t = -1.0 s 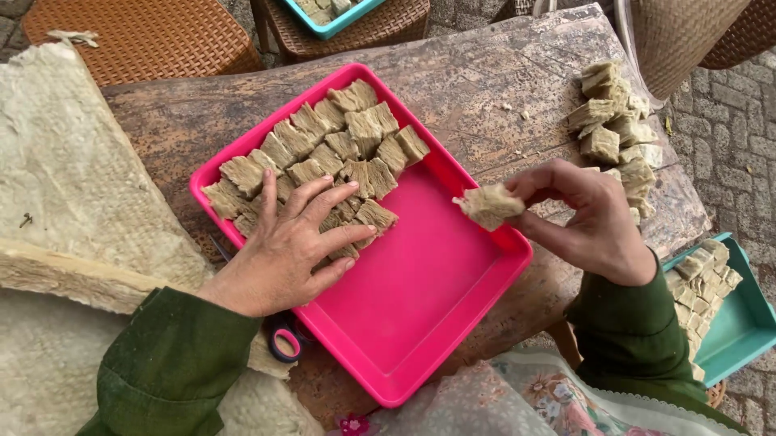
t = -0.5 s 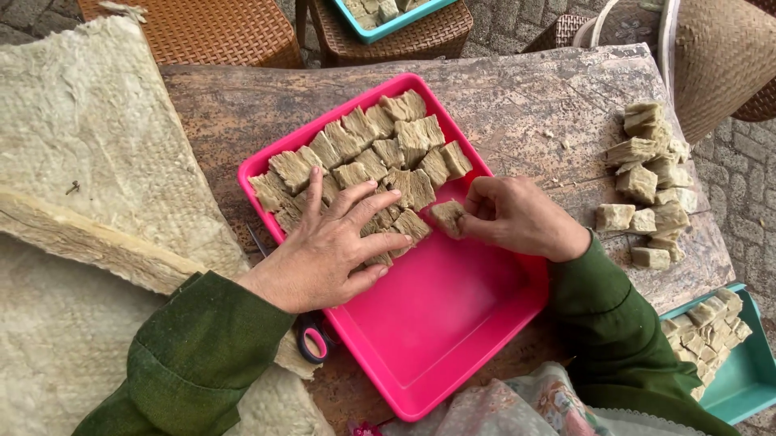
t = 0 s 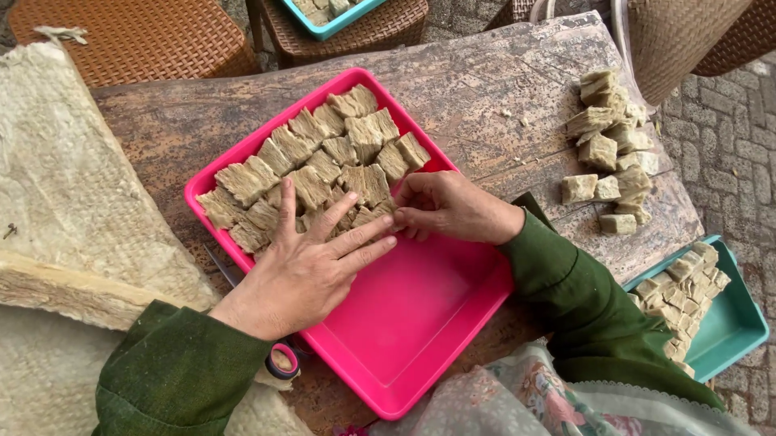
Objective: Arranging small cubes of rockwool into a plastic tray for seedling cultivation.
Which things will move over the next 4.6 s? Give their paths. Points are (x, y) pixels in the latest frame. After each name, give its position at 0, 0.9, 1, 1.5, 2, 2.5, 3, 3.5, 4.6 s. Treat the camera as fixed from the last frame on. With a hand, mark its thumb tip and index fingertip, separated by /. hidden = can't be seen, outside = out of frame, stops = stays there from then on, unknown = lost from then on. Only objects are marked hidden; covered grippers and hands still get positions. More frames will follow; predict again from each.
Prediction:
rockwool cube: (589, 121) (617, 84) (583, 87) (415, 209) (406, 209) (399, 208) (409, 201) stops
rockwool cube: (598, 151) (598, 151) (598, 151) (598, 151) (598, 151) (598, 151) (580, 134) (558, 126) (409, 189)
right hand: (398, 216)/(400, 215) (636, 107)/(642, 100) (590, 101)/(604, 93) (423, 223)/(432, 204) (418, 223)/(427, 206) (411, 225)/(420, 209) (560, 142)/(584, 131) (550, 131)/(573, 99) (428, 206)/(426, 194)

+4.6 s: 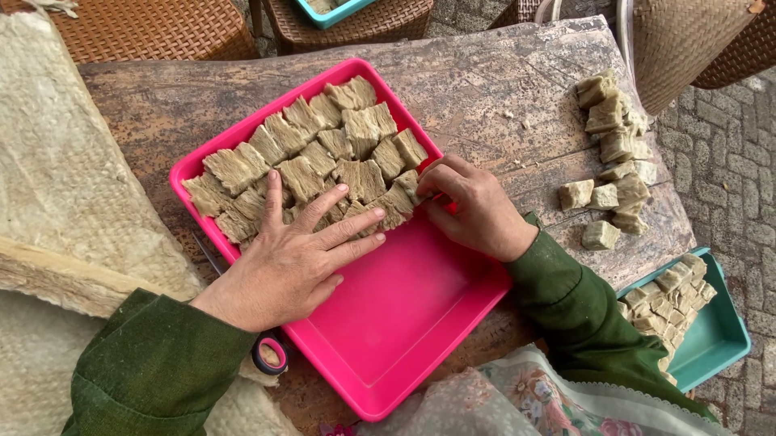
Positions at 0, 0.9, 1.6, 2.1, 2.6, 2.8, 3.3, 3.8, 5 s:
rockwool cube: (576, 194) (559, 162) (458, 168) (448, 171) (444, 167) (433, 168) stops
left hand: (339, 282)/(384, 241) (346, 279)/(392, 236) (342, 282)/(384, 249) (403, 286)/(433, 226) (395, 264)/(419, 205) (394, 263)/(419, 205) (396, 263)/(424, 206) (388, 265)/(422, 204) (399, 308)/(422, 225)
right hand: (427, 203)/(426, 192) (545, 170)/(560, 147) (475, 177)/(477, 169) (460, 185)/(463, 172) (455, 183)/(458, 173) (442, 184)/(445, 170) (441, 197)/(428, 170) (500, 128)/(489, 102) (590, 195)/(588, 190)

